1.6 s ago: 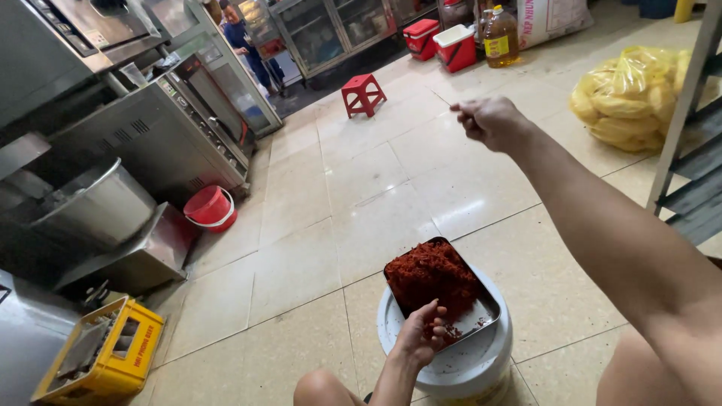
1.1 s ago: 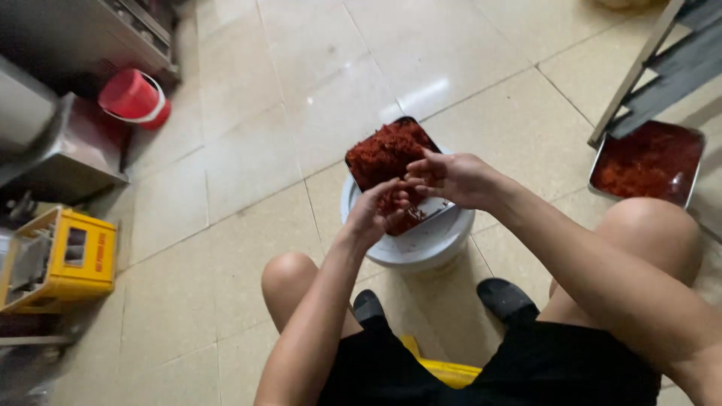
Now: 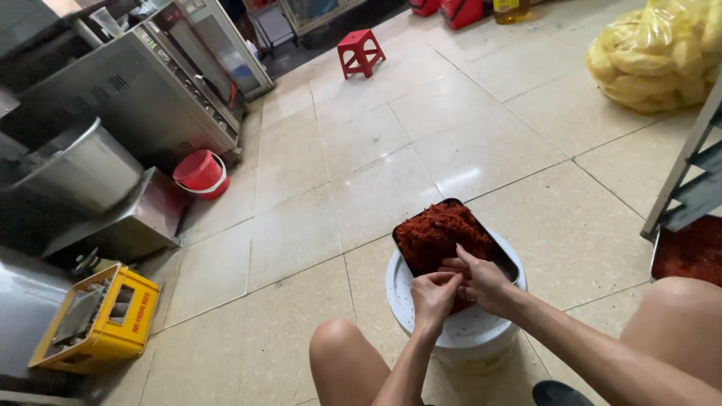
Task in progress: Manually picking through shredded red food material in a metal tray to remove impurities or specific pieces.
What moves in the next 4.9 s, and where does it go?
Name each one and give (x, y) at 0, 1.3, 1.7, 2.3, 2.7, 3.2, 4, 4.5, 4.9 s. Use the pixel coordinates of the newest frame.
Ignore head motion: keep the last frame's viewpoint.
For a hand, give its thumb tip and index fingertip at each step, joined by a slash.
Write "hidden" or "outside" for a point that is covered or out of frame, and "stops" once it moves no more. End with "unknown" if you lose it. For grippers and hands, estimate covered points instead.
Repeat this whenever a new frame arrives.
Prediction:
left hand: (459, 275)/(459, 275) (426, 262)/(431, 262) (429, 261)/(434, 259) (432, 264)/(436, 266) (428, 262)/(434, 259) (430, 257)/(436, 256) (443, 267)/(449, 265) (435, 259)/(441, 257) (419, 253)/(427, 250)
right hand: (460, 247)/(442, 263) (447, 251)/(445, 253) (444, 252)/(441, 257) (441, 255)/(440, 259) (444, 247)/(443, 256) (449, 253)/(445, 248) (444, 257)/(446, 264) (444, 251)/(446, 254) (441, 243)/(443, 249)

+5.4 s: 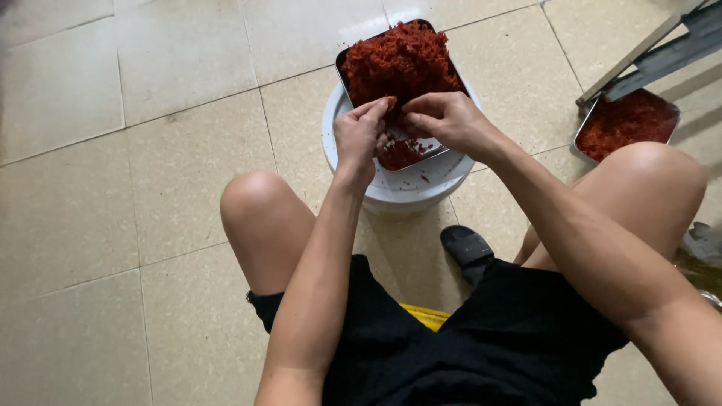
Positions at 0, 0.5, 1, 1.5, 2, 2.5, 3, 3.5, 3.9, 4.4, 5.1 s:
small clump of red shredded food: (391, 103) (398, 104) (404, 106) (401, 103) (397, 98) (399, 104) (405, 111) (393, 123) (384, 132) (363, 126) (377, 130)
left hand: (383, 100)/(393, 99) (392, 102)/(399, 102) (403, 106)/(409, 105) (397, 104)/(404, 103) (391, 100)/(395, 98) (397, 106)/(401, 104) (400, 112)/(402, 111) (397, 133)/(391, 132) (382, 102)/(394, 120) (352, 94)/(375, 98) (357, 102)/(381, 100)
right hand: (412, 120)/(406, 110) (410, 99)/(407, 101) (405, 99)/(406, 105) (405, 96)/(405, 100) (409, 89)/(404, 98) (404, 97)/(404, 105) (406, 96)/(408, 102) (422, 132)/(419, 118) (429, 173)/(433, 179) (438, 147)/(423, 140) (411, 113)/(410, 107)

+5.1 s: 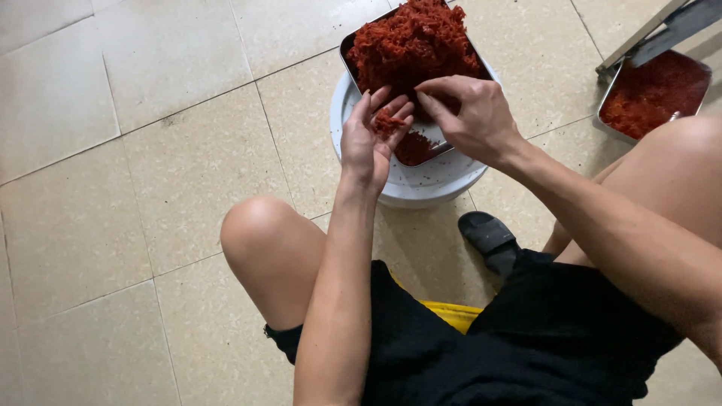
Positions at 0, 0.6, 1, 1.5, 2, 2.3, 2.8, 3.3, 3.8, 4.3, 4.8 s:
small clump of red shredded food: (386, 122) (413, 94) (410, 97) (420, 93) (424, 92) (418, 96) (417, 96) (406, 93) (420, 96) (408, 90) (419, 88)
left hand: (361, 94)/(387, 87) (403, 93)/(417, 88) (392, 88)/(407, 89) (411, 98)/(419, 92) (411, 98)/(420, 93) (410, 96)/(420, 96) (411, 100)/(420, 101) (401, 95)/(412, 95) (414, 99)/(422, 99) (403, 93)/(407, 89) (418, 97)/(418, 87)
right hand: (424, 102)/(422, 95) (427, 97)/(422, 85) (431, 88)/(423, 87) (435, 82)/(426, 87) (434, 77)/(424, 89) (427, 88)/(426, 91) (426, 90)/(429, 90) (431, 94)/(428, 90) (430, 88)/(424, 92) (437, 80)/(432, 78) (426, 89)/(423, 96)

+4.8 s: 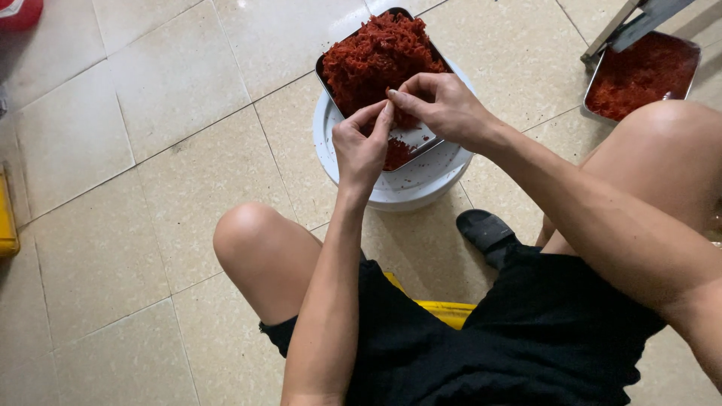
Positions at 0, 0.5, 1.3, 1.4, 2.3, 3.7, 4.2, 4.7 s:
left hand: (389, 107)/(390, 97) (390, 107)/(390, 101) (382, 103)/(381, 100) (381, 102)/(382, 100) (392, 104)/(393, 100) (393, 100)/(394, 97) (375, 97)/(376, 97) (388, 102)/(389, 101)
right hand: (394, 99)/(395, 105) (394, 96)/(392, 104) (412, 74)/(407, 92) (418, 69)/(412, 82) (400, 98)/(399, 99) (397, 94)/(398, 97) (411, 76)/(409, 83) (407, 80)/(407, 91)

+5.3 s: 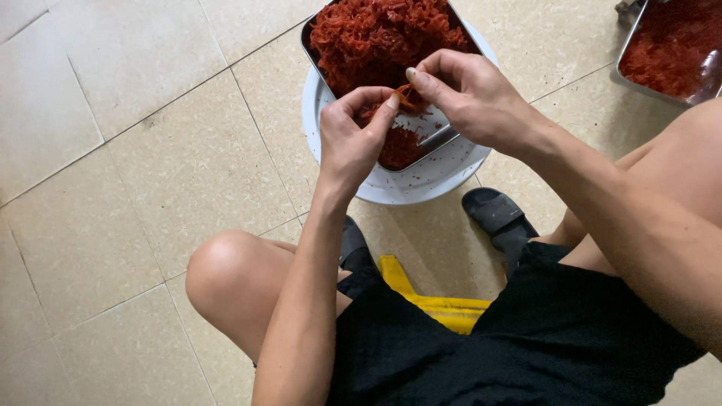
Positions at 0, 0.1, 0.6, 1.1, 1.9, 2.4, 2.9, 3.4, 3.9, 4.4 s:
small clump of red shredded food: (403, 97) (392, 95) (391, 89) (391, 89) (395, 88) (392, 90) (382, 86) (389, 84) (377, 83) (392, 82)
left hand: (394, 99)/(395, 93) (386, 96)/(388, 93) (383, 94)/(385, 88) (383, 95)/(386, 90) (394, 96)/(392, 90) (388, 97)/(390, 91) (376, 96)/(377, 92) (387, 95)/(385, 86) (367, 88)/(365, 80) (389, 97)/(388, 83)
right hand: (414, 81)/(410, 88) (416, 76)/(409, 87) (411, 90)/(411, 89) (410, 78)/(409, 81) (404, 90)/(405, 90) (403, 88)/(398, 96) (408, 78)/(402, 94) (402, 93)/(402, 91) (409, 82)/(404, 79) (407, 83)/(404, 89)

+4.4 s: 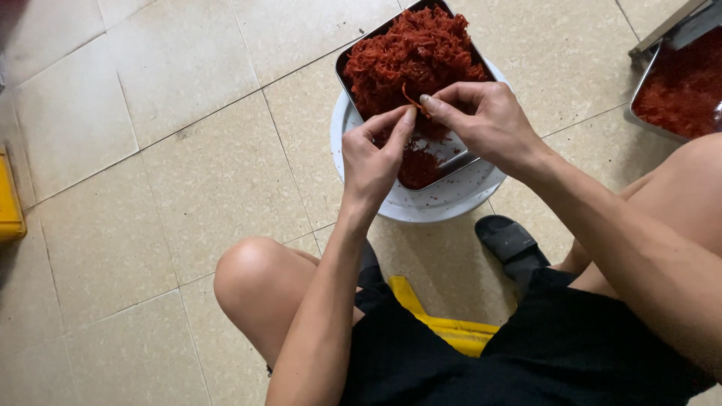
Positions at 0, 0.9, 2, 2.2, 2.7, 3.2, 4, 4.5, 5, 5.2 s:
small clump of red shredded food: (414, 104) (395, 111) (415, 120) (416, 119) (413, 118) (413, 119) (420, 136) (409, 133) (419, 106) (422, 105)
left hand: (410, 117)/(410, 104) (388, 121)/(386, 116) (413, 130)/(415, 126) (415, 129)/(416, 125) (409, 125)/(410, 115) (409, 125)/(409, 117) (415, 135)/(411, 138) (406, 105)/(422, 112) (415, 119)/(423, 114) (415, 118)/(421, 112)
right hand: (428, 105)/(425, 110) (448, 82)/(449, 96) (422, 124)/(418, 113) (423, 123)/(419, 116) (422, 126)/(421, 121) (425, 125)/(423, 121) (448, 137)/(435, 128) (426, 115)/(427, 111) (430, 106)/(424, 103) (434, 100)/(422, 105)

